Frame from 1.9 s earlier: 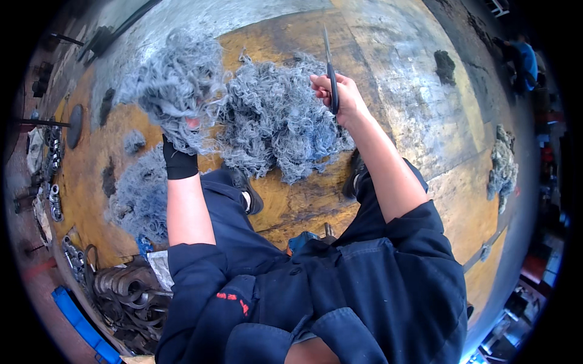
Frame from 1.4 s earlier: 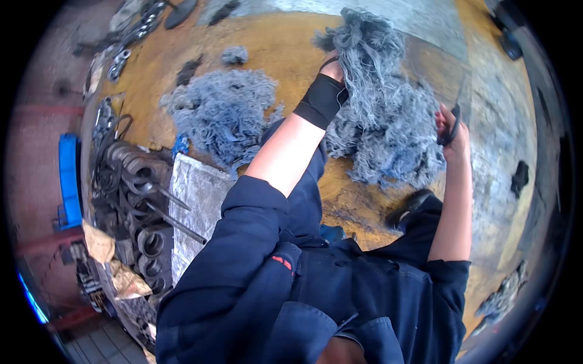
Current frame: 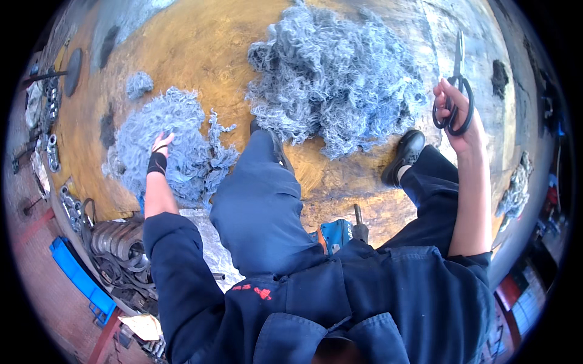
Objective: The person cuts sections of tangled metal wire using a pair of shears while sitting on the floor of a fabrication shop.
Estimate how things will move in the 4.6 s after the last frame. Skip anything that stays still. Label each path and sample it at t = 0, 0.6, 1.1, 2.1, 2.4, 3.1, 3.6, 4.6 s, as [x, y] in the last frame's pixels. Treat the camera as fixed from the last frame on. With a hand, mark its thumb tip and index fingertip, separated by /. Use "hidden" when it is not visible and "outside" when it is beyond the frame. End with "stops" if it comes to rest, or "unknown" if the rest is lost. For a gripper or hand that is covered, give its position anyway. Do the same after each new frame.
black-handled shears: [456, 84] [507, 117] [508, 122] [502, 112] [505, 115] [494, 114] stops
bunch of grey tangled strands: hidden hidden hidden hidden hidden hidden [393, 51] [334, 106]
left hand: [171, 134]/[162, 134] [137, 127]/[131, 127] [372, 107]/[368, 80] [318, 165]/[310, 149] [335, 139]/[339, 128] [321, 90]/[319, 68] [392, 7]/outside [348, 140]/[340, 123]
right hand: [444, 82]/[441, 84] [512, 104]/[498, 104] [518, 107]/[511, 108] [511, 95]/[507, 101] [511, 99]/[507, 103] [494, 98]/[486, 99] [495, 91]/[488, 92] [499, 93]/[490, 92]

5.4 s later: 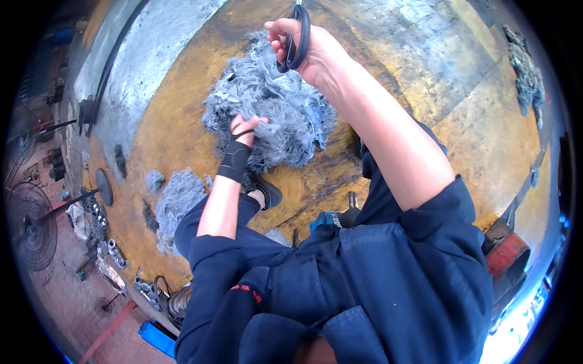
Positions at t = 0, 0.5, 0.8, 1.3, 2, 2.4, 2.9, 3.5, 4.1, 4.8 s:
black-handled shears: [296, 32] [266, 38] [251, 42] hidden hidden hidden [230, 49] [272, 45] [203, 76] outside
bunch of grey tangled strands: [271, 132] [222, 103] [251, 127] hidden hidden hidden [249, 149] [146, 147] [106, 123] [228, 73]
left hand: [255, 116]/[257, 112] [156, 103]/[166, 85] [270, 104]/[272, 103] [330, 115]/[328, 114] [330, 114]/[328, 113] [326, 114]/[324, 113] [237, 119]/[233, 112] [83, 159]/[84, 142] [30, 157]/[36, 127] [153, 119]/[161, 115]
right hand: [271, 26]/[272, 34] [246, 63]/[256, 64] [267, 42]/[267, 40] [244, 64]/[252, 63] [232, 46]/[236, 54] [230, 48]/[233, 56] [257, 53]/[249, 55] [250, 53]/[265, 59] [175, 114]/[197, 95] [281, 6]/[284, 6]

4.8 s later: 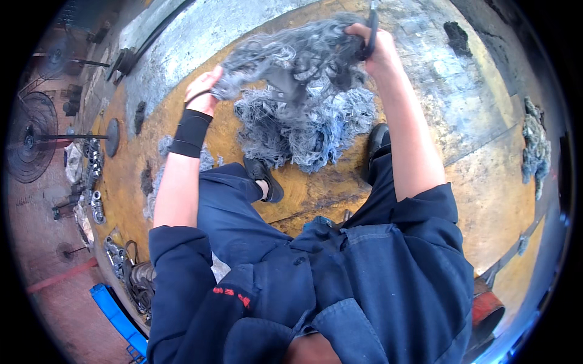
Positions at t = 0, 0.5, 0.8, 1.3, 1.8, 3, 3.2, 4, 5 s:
black-handled shears: [373, 25] [419, 26] [433, 27] [450, 34] [407, 38] [430, 41] [414, 30] [319, 45] [332, 49]
bunch of grey tangled strands: [296, 59] [372, 64] [394, 66] [385, 69] [301, 43] [382, 33] [361, 28] [279, 58] [184, 212]
left hand: [219, 71]/[224, 71] [320, 137]/[323, 137] [298, 106]/[296, 97] [295, 100]/[294, 97] [141, 50]/[143, 52] [131, 33]/[135, 28] [207, 43]/[208, 44] [306, 70]/[309, 56] [177, 231]/[176, 229]
right hand: [350, 28]/[351, 29] [411, 35]/[396, 24] [436, 45]/[414, 28] [438, 39]/[429, 30] [390, 42]/[392, 44] [412, 30]/[417, 34] [397, 25]/[392, 22] [311, 62]/[309, 59] [312, 54]/[319, 58]

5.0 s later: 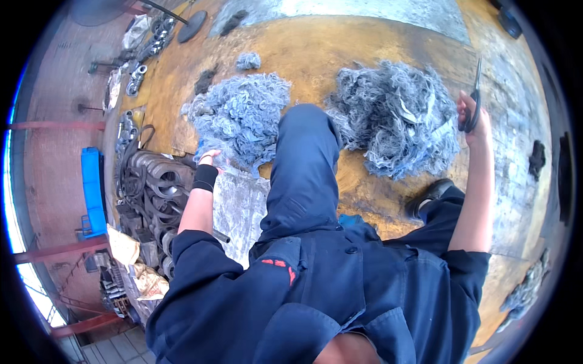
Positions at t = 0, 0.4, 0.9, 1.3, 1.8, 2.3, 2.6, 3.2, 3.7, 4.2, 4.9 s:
black-handled shears: [475, 98] [472, 94] [499, 110] [500, 118] [487, 95] [474, 78] [471, 74] [448, 63] [466, 79] [425, 72] [543, 161]
grey cloth strip with tangled strands: [405, 105] [405, 105] [405, 105] [418, 103] [402, 68] [412, 22] [432, 48] [456, 64] [411, 35] [407, 40] [494, 99]
left hand: [214, 145]/[214, 143] [188, 108]/[188, 108] [372, 77]/[370, 77] [407, 121]/[409, 112] [407, 46]/[401, 46] outside [451, 5]/[445, 8] [466, 13]/[462, 16] outside outside [434, 42]/[433, 41]
right hand: [460, 89]/[461, 95] [458, 87]/[459, 94] [496, 94]/[490, 100] [498, 100]/[492, 104] [479, 86]/[478, 91] [459, 79]/[463, 79] [453, 75]/[463, 75] [449, 74]/[452, 76] [449, 77]/[454, 77] [417, 78]/[424, 76] [542, 152]/[544, 157]

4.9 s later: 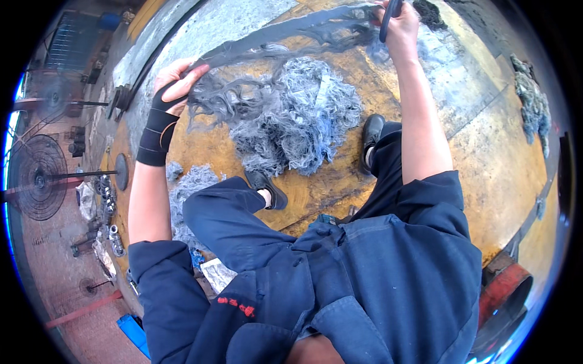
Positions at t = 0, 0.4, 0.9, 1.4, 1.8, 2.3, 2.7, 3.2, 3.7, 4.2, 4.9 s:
black-handled shears: [390, 11] [383, 5] [363, 5] [296, 33] [262, 119] [260, 124] [258, 122] [254, 118] [252, 117] [250, 118] [272, 71]
grey cloth strip with tangled strands: [282, 41] [273, 49] [271, 67] [258, 93] [249, 99] [249, 98] [246, 98] [243, 95] [249, 102] [250, 101] [257, 96]
left hand: [205, 72]/[207, 69] [200, 92]/[204, 88] [227, 110]/[228, 107] [226, 105]/[232, 107] [221, 104]/[228, 105] [220, 103]/[227, 104] [224, 105]/[230, 103] [230, 111]/[237, 97] [238, 115]/[246, 110] [240, 116]/[241, 115] [230, 113]/[234, 101]
right hand: [380, 8]/[386, 8] [365, 3]/[370, 5] [343, 3]/[353, 3] [293, 47]/[305, 42] [248, 121]/[269, 134] [248, 128]/[273, 140] [247, 126]/[271, 139] [243, 120]/[266, 136] [242, 114]/[265, 136] [242, 109]/[262, 132] [279, 81]/[284, 80]

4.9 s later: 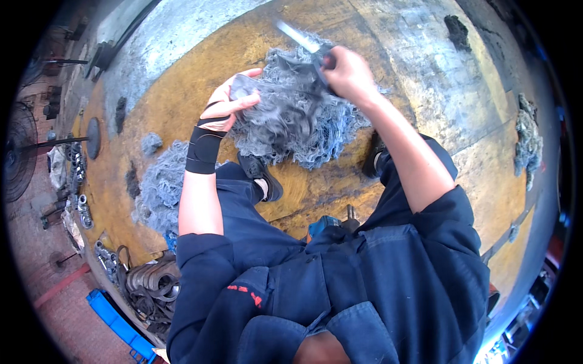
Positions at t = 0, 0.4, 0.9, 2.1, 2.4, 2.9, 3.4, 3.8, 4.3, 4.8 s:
black-handled shears: [316, 55] [381, 37] [419, 37] [456, 46] [438, 41] [403, 24] [382, 37] [369, 33] [377, 44] [369, 42]
grey cloth strip with tangled strands: [296, 82] [346, 65] [372, 50] [412, 60] [396, 60] [357, 59] [345, 67] [317, 60] [142, 77] [88, 212]
small tuft of grey strands: [253, 109] [253, 111] [197, 99] [121, 224] [104, 289] [125, 265] hidden hidden hidden hidden
left hand: [257, 97]/[261, 79] [227, 96]/[230, 93] [155, 97]/[162, 73] [98, 240]/[95, 246] [83, 296]/[84, 307] [95, 266]/[94, 268] [219, 120]/[192, 93] [349, 70]/[340, 62] [122, 99]/[120, 89] [84, 220]/[85, 221]
right hand: [323, 69]/[329, 69] [376, 40]/[380, 49] [407, 33]/[407, 36] [441, 40]/[444, 43] [424, 34]/[429, 38] [386, 22]/[392, 25] [356, 32]/[358, 35] [355, 43]/[344, 47] [362, 32]/[361, 42] [348, 40]/[354, 53]

